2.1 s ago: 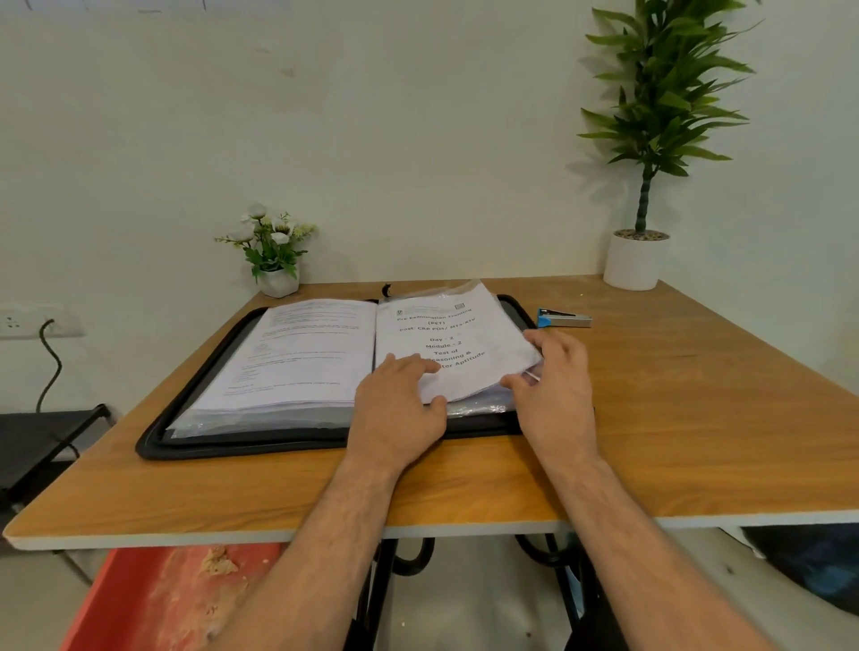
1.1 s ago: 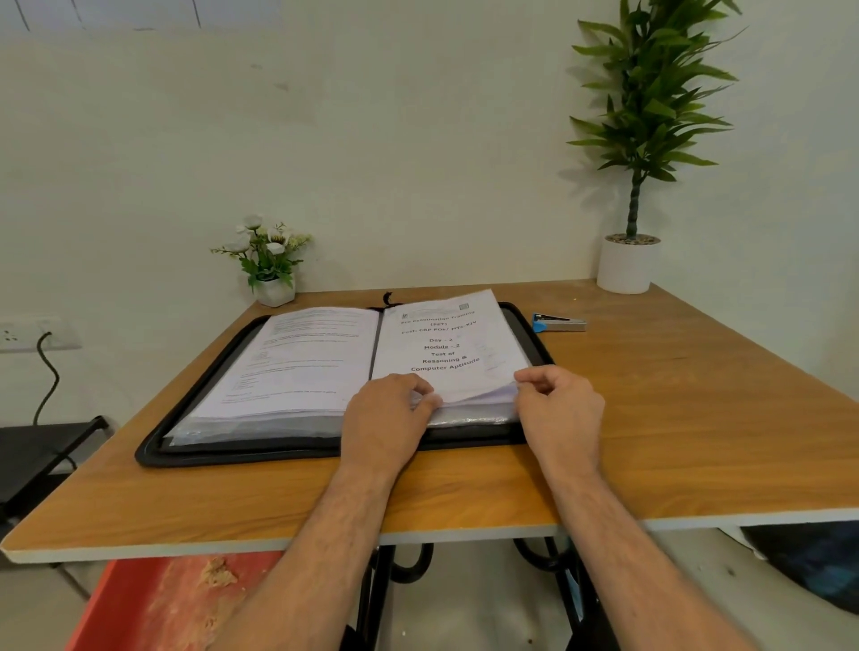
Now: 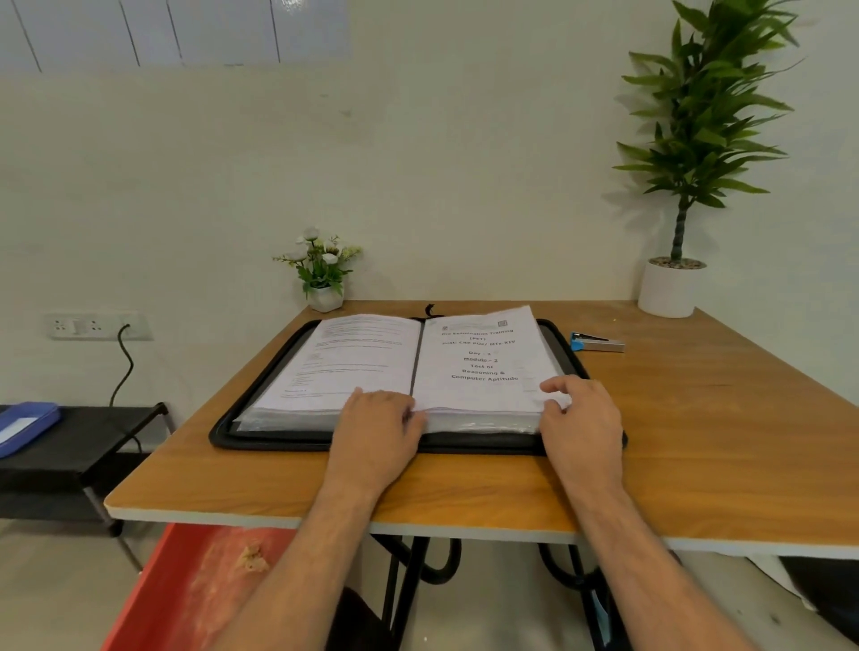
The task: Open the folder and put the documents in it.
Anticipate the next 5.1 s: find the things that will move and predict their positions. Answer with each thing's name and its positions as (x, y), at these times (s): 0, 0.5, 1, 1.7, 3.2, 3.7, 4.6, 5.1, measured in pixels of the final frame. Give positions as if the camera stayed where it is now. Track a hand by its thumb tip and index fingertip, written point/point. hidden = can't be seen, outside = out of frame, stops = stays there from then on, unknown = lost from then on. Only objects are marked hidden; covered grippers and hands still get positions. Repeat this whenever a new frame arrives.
left hand: (425, 404)/(415, 401) (429, 405)/(422, 390) (357, 403)/(296, 393) (288, 376)/(272, 386) (522, 404)/(533, 386) (357, 393)/(279, 397) (443, 295)/(437, 267) (486, 401)/(471, 375)
right hand: (553, 399)/(548, 383) (563, 398)/(552, 378) (566, 406)/(556, 384) (546, 400)/(535, 388) (549, 381)/(557, 367) (554, 393)/(551, 376) (558, 393)/(554, 374) (567, 369)/(573, 355)

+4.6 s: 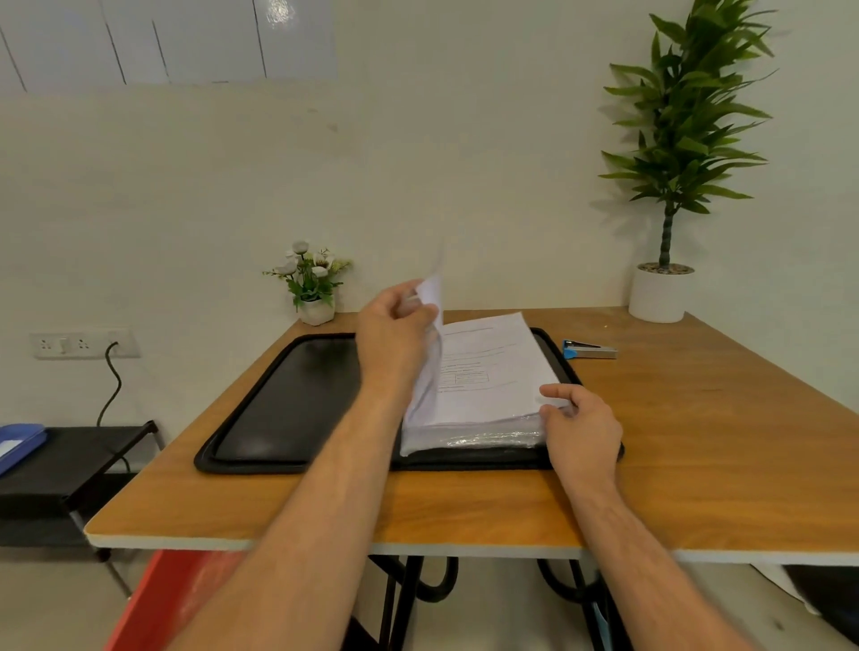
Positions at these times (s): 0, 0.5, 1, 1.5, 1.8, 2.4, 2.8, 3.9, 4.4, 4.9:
brown zippered document folder: (409, 403) (409, 403) (409, 403) (412, 401) (410, 394) (496, 363) (499, 393) (484, 422) (495, 420) (509, 431)
left hand: (432, 310)/(425, 283) (477, 416)/(462, 389) (355, 414)/(366, 380) (317, 428)/(251, 428) (225, 389)/(184, 361) (476, 409)/(468, 375) (514, 471)/(489, 426) (459, 354)/(439, 336) (466, 367)/(452, 342) (457, 368)/(449, 343)
right hand: (550, 407)/(545, 387) (557, 382)/(563, 368) (533, 420)/(512, 406) (526, 418)/(511, 407) (528, 419)/(512, 408) (587, 370)/(560, 366) (590, 417)/(601, 382) (444, 324)/(442, 328) (446, 335)/(448, 342) (540, 328)/(540, 332)

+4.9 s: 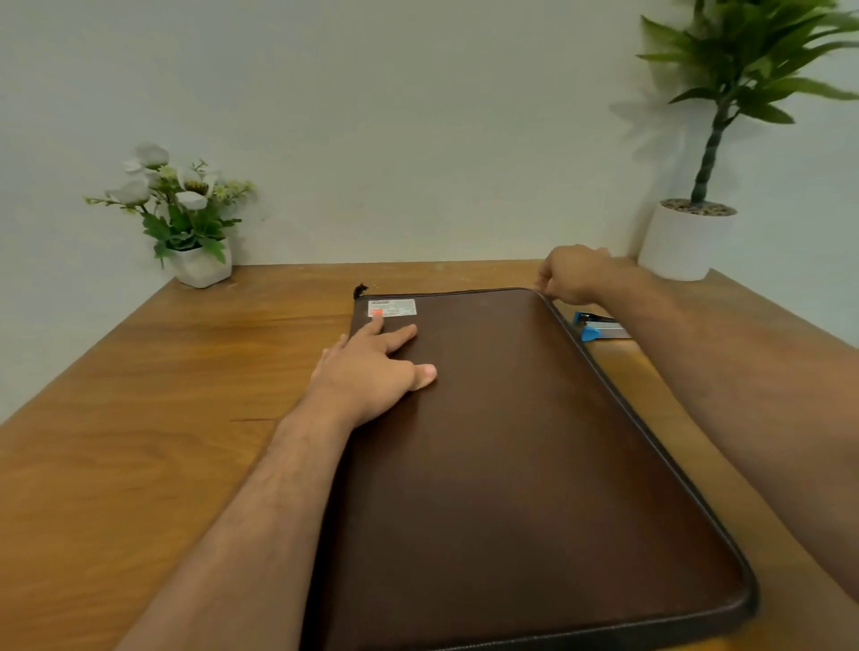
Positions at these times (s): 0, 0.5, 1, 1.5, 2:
brown zippered document folder: (503, 443) (493, 439) (531, 454) (529, 460) (495, 440)
left hand: (431, 363)/(415, 319) (428, 360)/(406, 319) (488, 438)/(445, 377) (484, 463)/(437, 392) (499, 481)/(441, 387)
right hand: (544, 289)/(542, 294) (663, 439)/(666, 463) (594, 636)/outside outside (594, 503)/(614, 430)

